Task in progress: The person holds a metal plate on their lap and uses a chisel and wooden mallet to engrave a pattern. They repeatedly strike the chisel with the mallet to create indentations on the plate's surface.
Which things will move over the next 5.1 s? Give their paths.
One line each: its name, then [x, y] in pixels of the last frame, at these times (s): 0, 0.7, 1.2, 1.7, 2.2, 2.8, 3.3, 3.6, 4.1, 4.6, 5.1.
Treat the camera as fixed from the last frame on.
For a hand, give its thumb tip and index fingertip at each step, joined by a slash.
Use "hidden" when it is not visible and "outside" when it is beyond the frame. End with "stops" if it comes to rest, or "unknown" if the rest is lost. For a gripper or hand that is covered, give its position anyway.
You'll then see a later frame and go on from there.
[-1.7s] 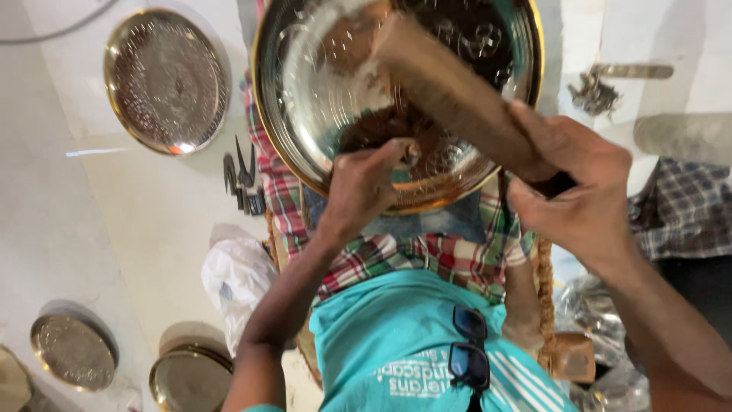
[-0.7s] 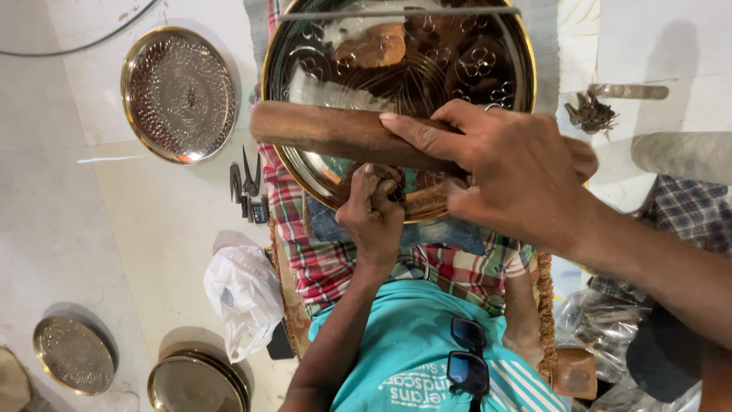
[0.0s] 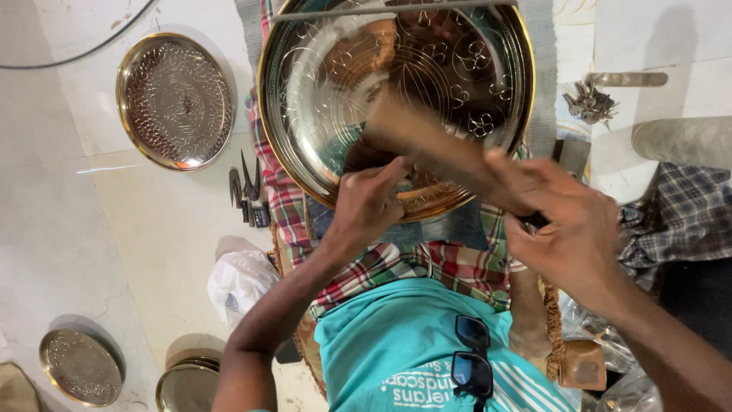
large gold-rimmed engraved metal plate: [396, 89] [396, 89] [396, 89] [396, 89] [396, 89] [396, 89] [415, 136] [412, 146] [401, 130] stops
long wooden mallet stick: [475, 169] [475, 142] [449, 130] [471, 185] [473, 190] [462, 189] [694, 117] [584, 247] [566, 260] [549, 253] [513, 249]
small metal chisel: [405, 174] [397, 164] [387, 185] [401, 214] [406, 224] [398, 229] [305, 212] [499, 181] [500, 189] [492, 200] [473, 196]
left hand: [387, 194]/[414, 157] [374, 184]/[396, 153] [380, 202]/[381, 168] [382, 207]/[376, 185] [389, 221]/[386, 193] [386, 208]/[391, 205] [325, 210]/[310, 196] [475, 185]/[517, 165] [461, 173]/[528, 184] [477, 187]/[495, 196] [462, 178]/[489, 206]
right hand: [508, 220]/[496, 157] [501, 204]/[510, 137] [507, 158]/[471, 109] [505, 216]/[453, 162] [504, 218]/[419, 181] [499, 214]/[423, 178] [592, 179]/[646, 154] [521, 255]/[547, 230] [506, 282]/[580, 236] [505, 255]/[598, 230] [475, 262]/[534, 235]

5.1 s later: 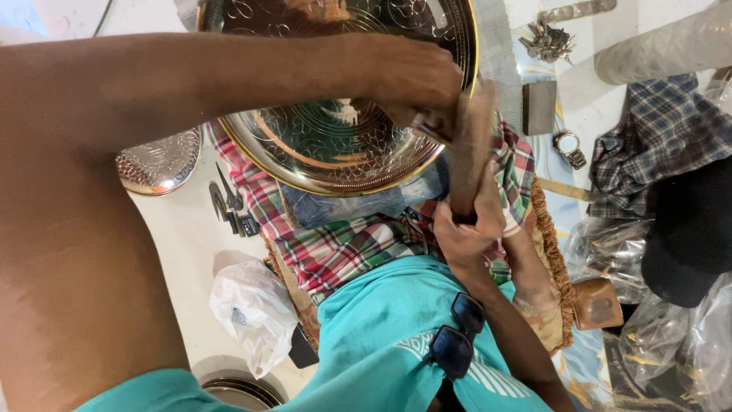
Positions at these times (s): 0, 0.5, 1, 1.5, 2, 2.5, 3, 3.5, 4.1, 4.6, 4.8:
long wooden mallet stick: [471, 154] [543, 125] [508, 68] [549, 131] [613, 150] [563, 186] [536, 200] [567, 176] [607, 157] [639, 168] [619, 180]
small metal chisel: [435, 130] [441, 94] [417, 89] [463, 105] [479, 132] [494, 164] [481, 166] [481, 145] [449, 160] [488, 157] [494, 162]
left hand: [421, 116]/[451, 136] [400, 87]/[448, 85] [395, 107]/[422, 69] [431, 129]/[468, 97] [435, 137]/[498, 114] [456, 155]/[511, 158] [449, 155]/[500, 166] [438, 162]/[484, 138] [432, 163]/[453, 138] [449, 175]/[496, 146] [447, 171]/[499, 155]
right hand: [442, 178]/[485, 135] [486, 160]/[533, 104] [548, 125]/[547, 48] [510, 186]/[535, 123] [557, 210]/[618, 150] [522, 213]/[591, 165] [513, 226]/[568, 168] [575, 235]/[600, 175] [643, 211]/[601, 128] [605, 237]/[655, 167] [630, 248]/[663, 186]

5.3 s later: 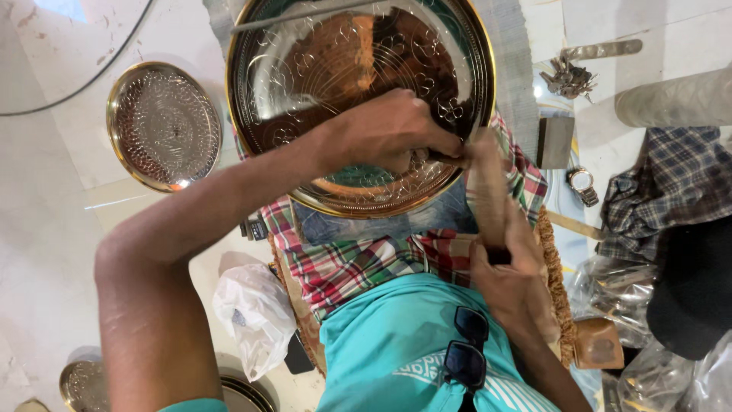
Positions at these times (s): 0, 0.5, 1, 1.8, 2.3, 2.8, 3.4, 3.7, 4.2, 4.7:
long wooden mallet stick: [489, 197] [500, 194] [496, 134] [502, 163] [502, 211] [516, 212] [491, 155] [484, 114] [486, 142] [476, 118]
small metal chisel: [447, 159] [433, 152] [411, 129] [436, 140] [433, 157] [431, 153] [414, 139] [395, 148] [390, 142] [401, 144]
left hand: [417, 143]/[464, 153] [397, 135]/[450, 146] [397, 144]/[411, 112] [395, 146]/[439, 133] [399, 153]/[450, 150] [389, 151]/[442, 148] [416, 159]/[416, 134] [379, 156]/[396, 136] [378, 145]/[391, 140] [380, 154]/[401, 134]
right hand: [474, 227]/[516, 180] [476, 214]/[501, 174] [519, 187]/[522, 119] [512, 219]/[534, 160] [489, 237]/[523, 198] [490, 229]/[522, 192] [523, 211]/[519, 151] [522, 176]/[521, 104] [522, 182]/[493, 125] [524, 160]/[512, 100]

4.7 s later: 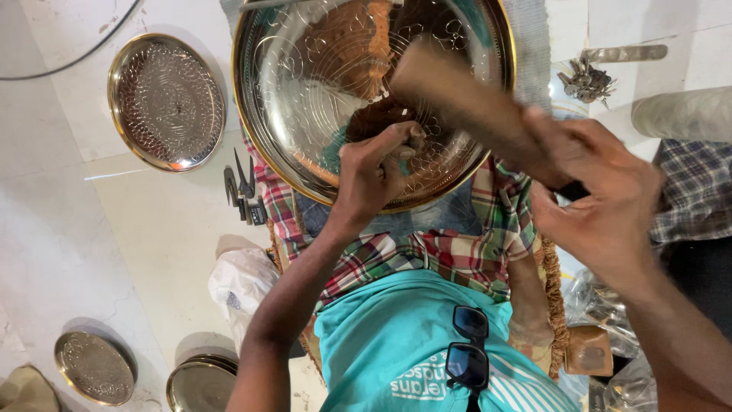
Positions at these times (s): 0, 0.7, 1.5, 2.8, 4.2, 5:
long wooden mallet stick: [498, 120] [517, 219] [477, 120] [504, 135] [496, 130] [453, 86]
small metal chisel: [412, 141] [442, 165] [396, 152] [420, 142] [398, 151] [396, 149]
left hand: [389, 150]/[413, 130] [409, 159]/[458, 153] [382, 149]/[390, 131] [402, 157]/[425, 130] [389, 167]/[403, 138] [385, 156]/[396, 143]
right hand: [545, 170]/[541, 104] [494, 245]/[527, 204] [519, 168]/[478, 95] [514, 194]/[523, 123] [530, 167]/[509, 109] [494, 119]/[458, 45]

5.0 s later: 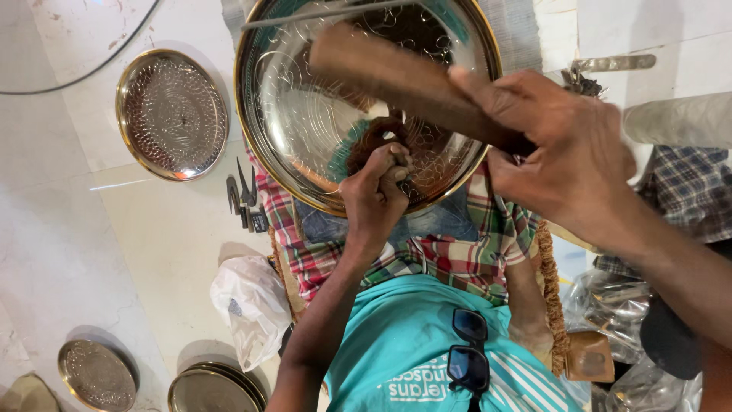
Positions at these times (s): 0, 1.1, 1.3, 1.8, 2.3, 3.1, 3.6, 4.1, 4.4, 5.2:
long wooden mallet stick: [457, 103] [544, 224] [519, 245] [514, 176] [524, 144] [513, 132] [472, 124] [542, 179] [520, 244] [549, 92]
small metal chisel: [400, 161] [447, 179] [454, 193] [411, 159] [406, 170] [405, 192] [408, 173] [440, 171] [455, 193] [277, 149]
left hand: [390, 169]/[401, 156] [412, 178]/[462, 172] [425, 179]/[466, 184] [402, 166]/[412, 142] [397, 179]/[415, 147] [389, 179]/[395, 173] [398, 182]/[411, 158] [410, 175]/[445, 165] [433, 179]/[464, 188] [287, 141]/[275, 128]
right hand: [497, 134]/[462, 65] [512, 233]/[533, 208] [501, 255]/[523, 239] [501, 210]/[540, 159] [540, 170]/[492, 133] [523, 165]/[450, 132] [510, 156]/[464, 103] [538, 229]/[546, 194] [509, 263]/[536, 224] [482, 113]/[531, 84]

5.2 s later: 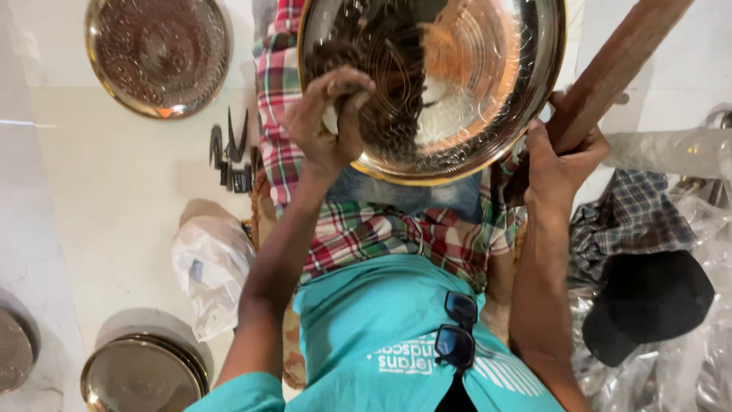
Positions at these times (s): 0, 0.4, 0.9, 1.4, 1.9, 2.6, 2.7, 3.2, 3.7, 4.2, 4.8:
long wooden mallet stick: [595, 92] [551, 148] [523, 153] [516, 144] [491, 109] [527, 112] [500, 64] [505, 175] [505, 214] [490, 140] [527, 123]
small metal chisel: [347, 87] [383, 78] [430, 144] [418, 150] [411, 141] [412, 153] [419, 141] [434, 156] [441, 140] [424, 147] [407, 162]
left hand: [357, 82]/[354, 64] [393, 92]/[402, 78] [410, 156]/[433, 135] [402, 167]/[426, 140] [401, 151]/[412, 137] [402, 164]/[413, 143] [404, 167]/[417, 146] [433, 175]/[452, 152] [426, 142]/[448, 135] [406, 166]/[425, 133] [408, 166]/[409, 149]
right hand: [534, 100]/[576, 84] [496, 158]/[515, 140] [514, 196]/[545, 149] [531, 175]/[522, 121] [524, 143]/[491, 90] [520, 136]/[473, 83] [525, 130]/[508, 67] [530, 213]/[543, 164] [488, 251]/[523, 207] [510, 196]/[520, 137] [526, 141]/[471, 98]

